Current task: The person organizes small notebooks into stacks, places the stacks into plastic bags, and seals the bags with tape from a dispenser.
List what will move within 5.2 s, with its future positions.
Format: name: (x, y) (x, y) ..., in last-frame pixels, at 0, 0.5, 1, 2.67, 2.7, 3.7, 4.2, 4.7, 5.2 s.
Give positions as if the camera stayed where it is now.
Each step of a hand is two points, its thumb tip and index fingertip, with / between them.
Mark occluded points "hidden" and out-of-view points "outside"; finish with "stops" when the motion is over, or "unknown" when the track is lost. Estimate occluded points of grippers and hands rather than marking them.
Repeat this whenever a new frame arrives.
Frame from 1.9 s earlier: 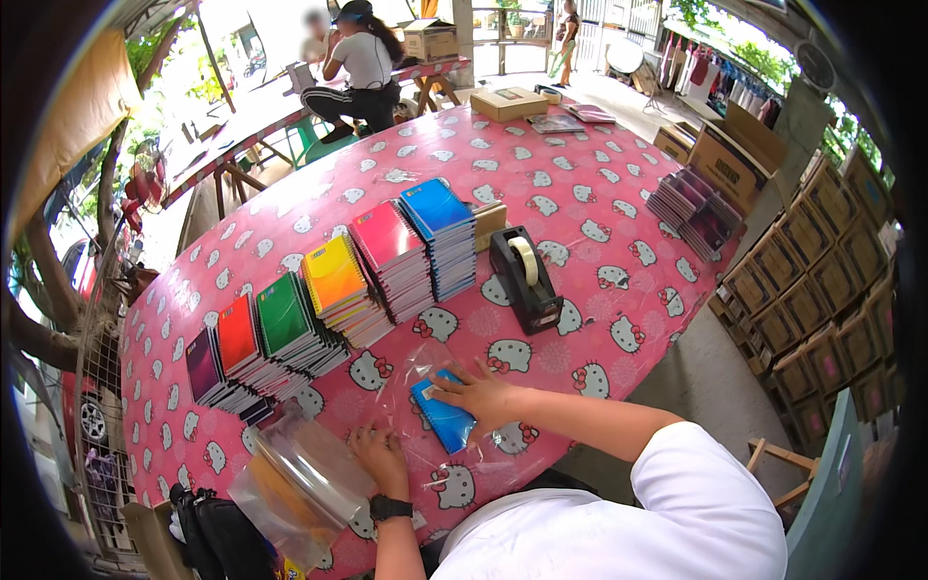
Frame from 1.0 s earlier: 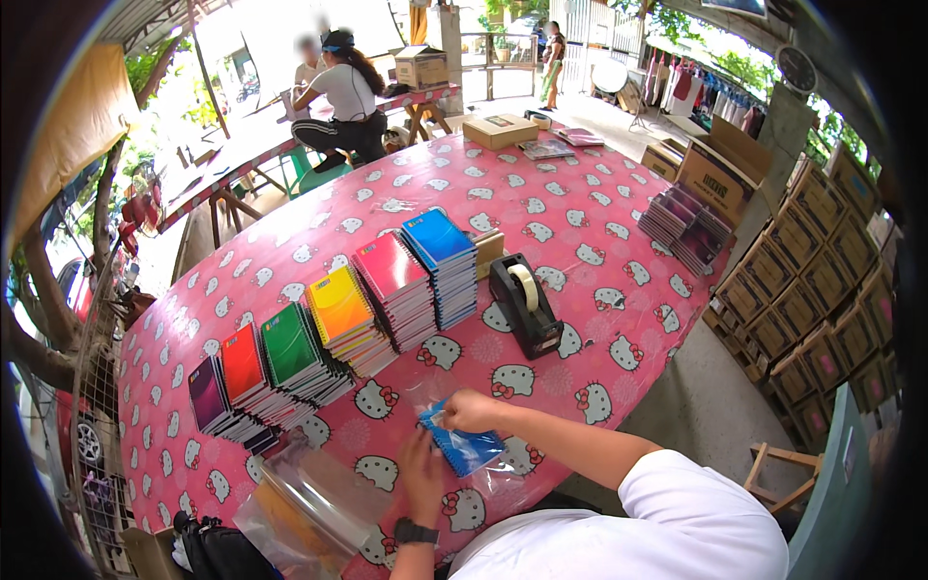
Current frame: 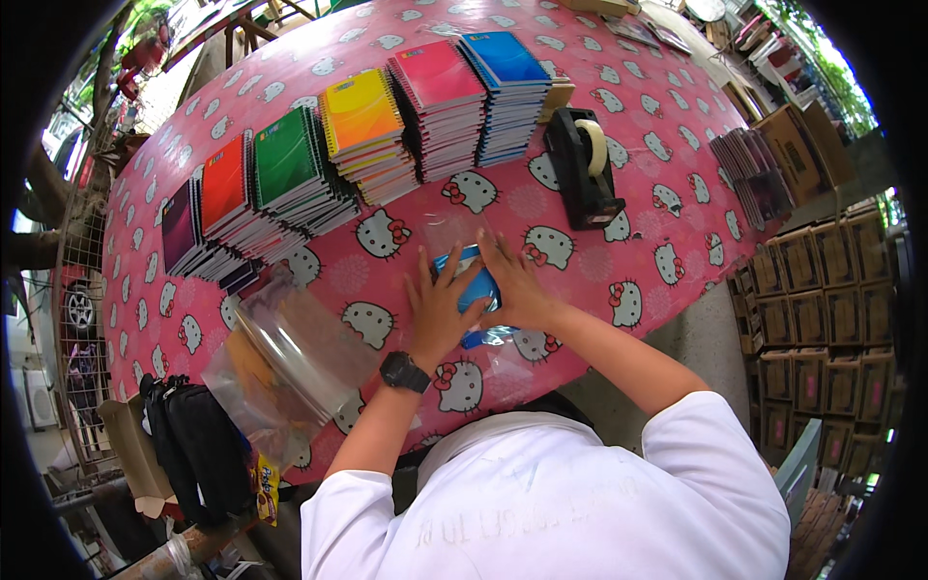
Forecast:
left hand: (484, 304)/(477, 263) (487, 305)/(479, 263) (486, 305)/(475, 263) (438, 353)/(452, 302) (438, 355)/(454, 304) (453, 343)/(478, 291) (461, 358)/(494, 296) (478, 323)/(483, 297) (489, 323)/(461, 251)
right hand: (477, 330)/(477, 239) (605, 179)/(619, 167) (504, 264)/(511, 249) (531, 326)/(486, 310) (533, 329)/(487, 313) (604, 208)/(606, 211) (480, 287)/(499, 277) (492, 330)/(497, 315) (483, 271)/(467, 227)

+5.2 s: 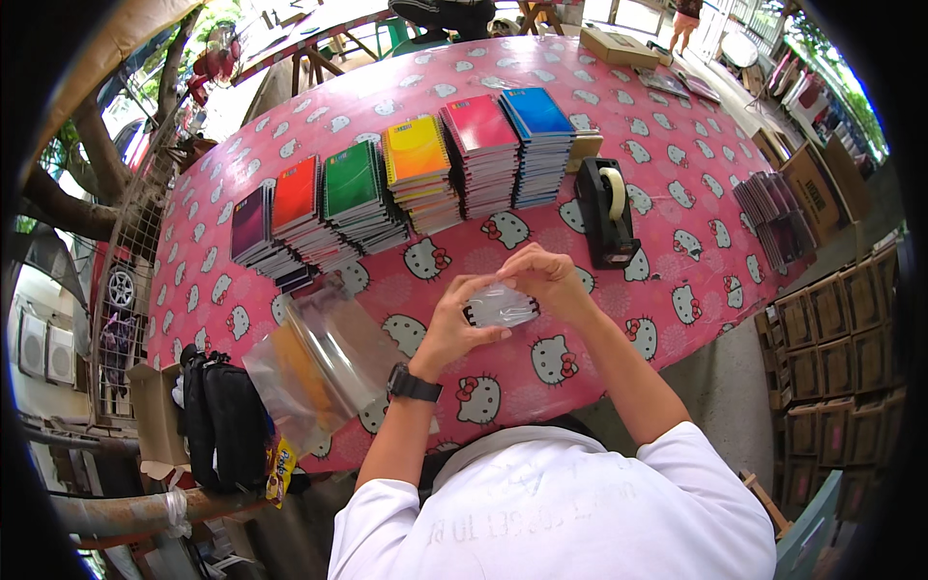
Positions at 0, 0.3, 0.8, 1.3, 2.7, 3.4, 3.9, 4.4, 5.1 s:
left hand: (510, 339)/(493, 276) (496, 326)/(494, 307) (511, 336)/(501, 302) (519, 354)/(510, 311) (489, 346)/(457, 270) (453, 335)/(431, 290) (477, 353)/(471, 320) (452, 366)/(482, 332) (473, 367)/(512, 332)
right hand: (509, 292)/(499, 254) (513, 335)/(503, 305) (501, 293)/(504, 292) (626, 227)/(630, 232) (540, 346)/(533, 302) (588, 316)/(570, 296) (558, 345)/(518, 325) (554, 355)/(506, 345) (629, 221)/(636, 225)

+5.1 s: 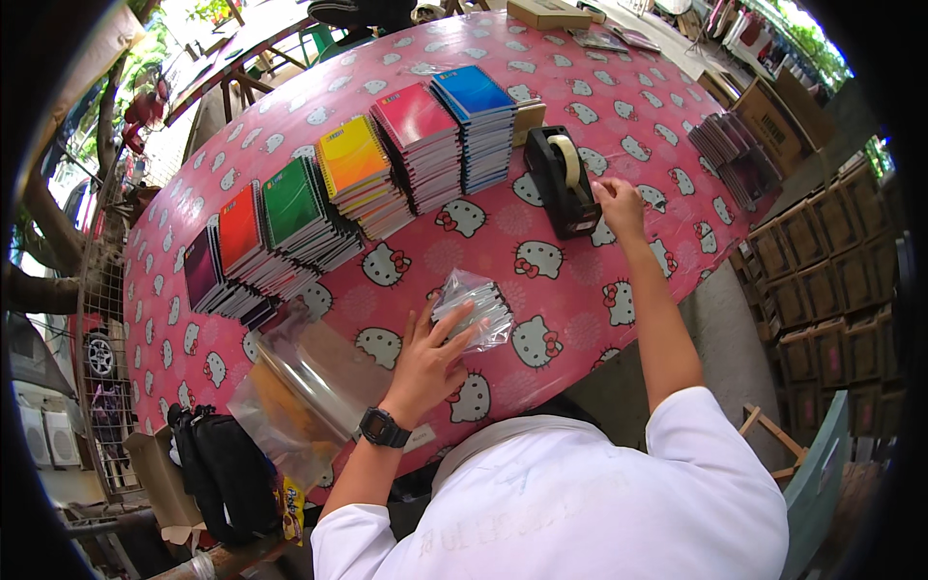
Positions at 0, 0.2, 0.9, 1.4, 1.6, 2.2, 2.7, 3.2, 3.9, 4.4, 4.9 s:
stack of small spiral notebooks with blue cover: (474, 316) (475, 314) (470, 314) (469, 316) (469, 319) (472, 319) (470, 319) (472, 320) (467, 320) (481, 319) (636, 251)
clear plastic wrapping sheet: (474, 309) (475, 309) (471, 311) (469, 308) (469, 312) (472, 316) (470, 319) (472, 320) (467, 320) (481, 319) (636, 251)
left hand: (454, 367)/(486, 325) (452, 366)/(483, 325) (453, 379)/(484, 322) (469, 352)/(460, 300) (463, 351)/(408, 296) (466, 339)/(464, 312) (459, 314)/(448, 285) (494, 362)/(487, 319) (485, 370)/(482, 319) (473, 358)/(449, 287) (621, 265)/(592, 247)
right hand: (586, 185)/(593, 188) (583, 193)/(590, 197) (464, 318)/(480, 304) (501, 355)/(491, 341) (518, 282)/(515, 268) (486, 350)/(471, 305) (468, 307)/(476, 298) (588, 197)/(591, 197) (474, 303)/(489, 304) (526, 303)/(535, 304) (611, 305)/(647, 247)

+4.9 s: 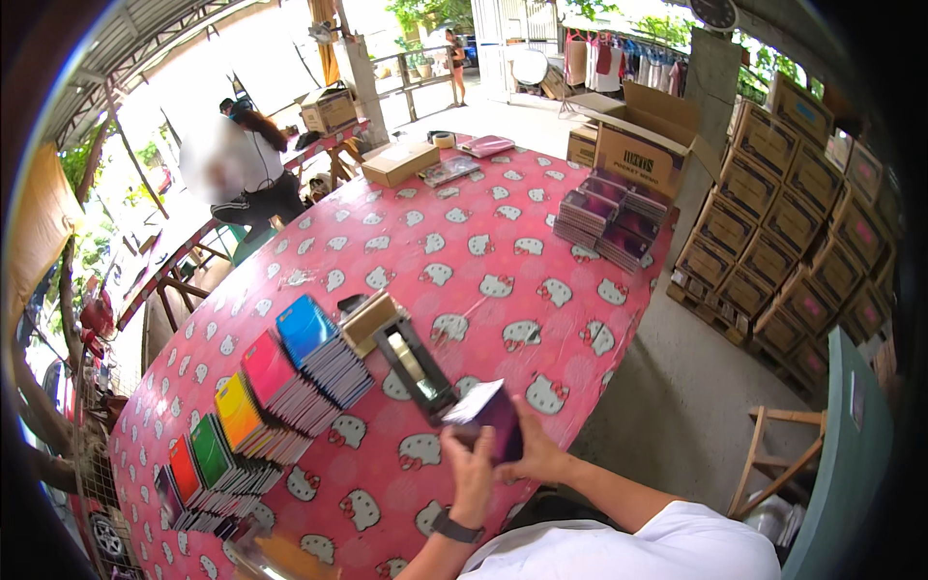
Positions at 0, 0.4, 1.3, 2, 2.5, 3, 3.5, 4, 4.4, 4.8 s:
stack of small spiral notebooks with blue cover: (487, 422) (642, 241) hidden hidden hidden hidden hidden hidden hidden hidden
clear plastic wrapping sheet: (487, 422) (642, 241) hidden hidden hidden hidden hidden hidden hidden hidden
clear plastic wrapping sheet: hidden hidden hidden (301, 572) (303, 432) (323, 491) (423, 431) (355, 492) (367, 502) (370, 500)
clear plastic sheet: hidden hidden hidden hidden hidden (345, 484) (298, 575) (285, 579) stops
left hand: (490, 430)/(462, 421) (568, 416)/(561, 396) (419, 464)/(422, 459) outside outside (297, 535)/(301, 536) outside outside (353, 529)/(321, 515) (354, 536)/(320, 520)
right hand: (493, 471)/(514, 398) (638, 272)/(654, 232) (375, 467)/(367, 467) outside (329, 426)/(332, 428) (314, 531)/(318, 524) (449, 369)/(442, 372) (368, 547)/(355, 532) (373, 504)/(357, 485) (366, 454)/(357, 439)

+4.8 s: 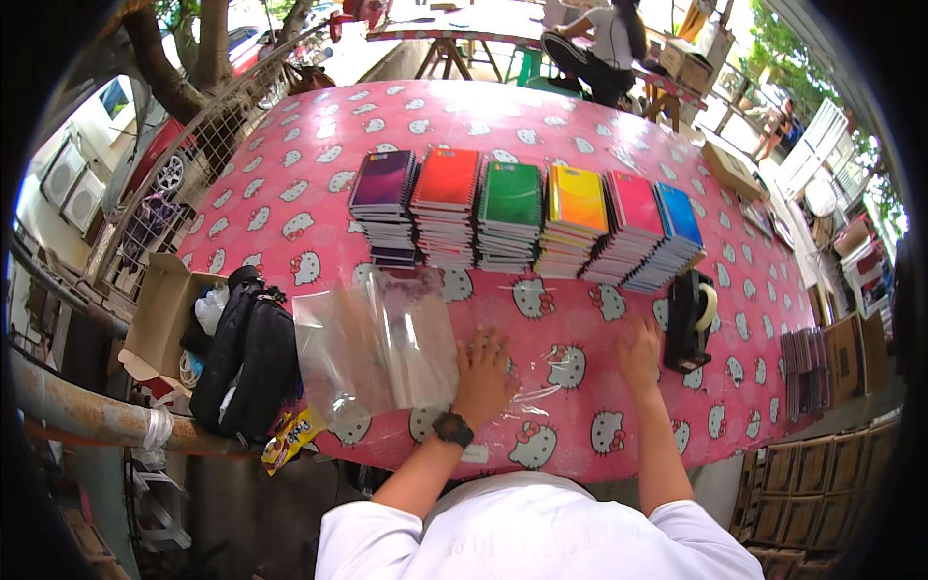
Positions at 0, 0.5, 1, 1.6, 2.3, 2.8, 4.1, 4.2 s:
purple spiral notebook: (381, 180) (381, 174) (444, 338) (528, 375) (522, 390) stops
red spiral notebook: (447, 178) (447, 178) (447, 178) (488, 264) (540, 374) (535, 370) (546, 379) (546, 379)
green spiral notebook: (512, 193) (512, 193) (512, 193) (512, 193) (515, 187) (501, 179) (531, 363) (531, 363)
left hand: (519, 377)/(509, 338) (468, 364)/(466, 344) (448, 337)/(437, 313) (523, 361)/(518, 353) (534, 369)/(523, 358) (518, 353)/(513, 354) (510, 350)/(508, 359) (509, 350)/(507, 359)
right hand: (617, 334)/(625, 317) (349, 236)/(341, 202) (415, 267)/(408, 246) (501, 217)/(487, 205) (484, 223)/(467, 208) (513, 200)/(524, 183) (618, 211)/(631, 207) (621, 221)/(634, 220)

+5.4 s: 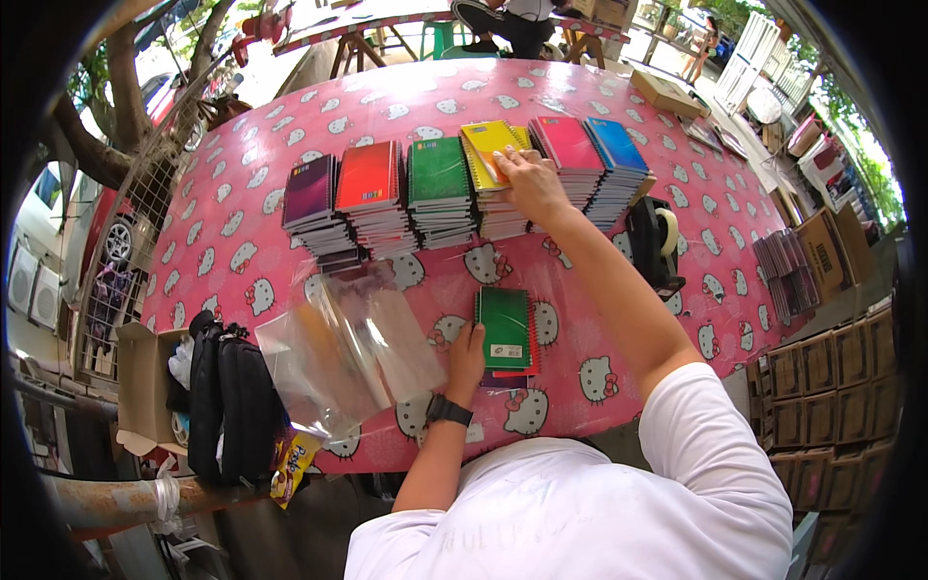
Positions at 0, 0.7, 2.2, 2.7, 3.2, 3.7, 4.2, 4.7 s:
clear plastic wrapping sheet: (515, 333) (515, 333) (515, 333) (515, 333) (515, 333) (570, 334) (581, 313) (581, 313)
green spiral notebook: (505, 328) (517, 315) (515, 299) hidden hidden hidden hidden hidden
yellow spiral notebook: (492, 154) (494, 331) (481, 321) (467, 314) (486, 304) (448, 298) hidden hidden
pink spiral notebook: (567, 144) (567, 144) (513, 345) (505, 334) (528, 312) (499, 302) hidden hidden
blue spiral notebook: (616, 145) (616, 145) (610, 127) (516, 351) (518, 343) (490, 332) (543, 336) (547, 355)
left hand: (477, 324)/(480, 328) (489, 332)/(486, 327) (496, 343)/(491, 327) (488, 338)/(478, 316) (505, 344)/(487, 316) (479, 342)/(466, 313) (535, 349)/(523, 286) (536, 363)/(529, 309)
right hand: (495, 187)/(493, 154) (531, 309)/(540, 302) (639, 144)/(629, 125) (504, 329)/(502, 287) (530, 325)/(542, 294) (545, 357)/(548, 315) (537, 350)/(554, 286) (539, 362)/(554, 309)

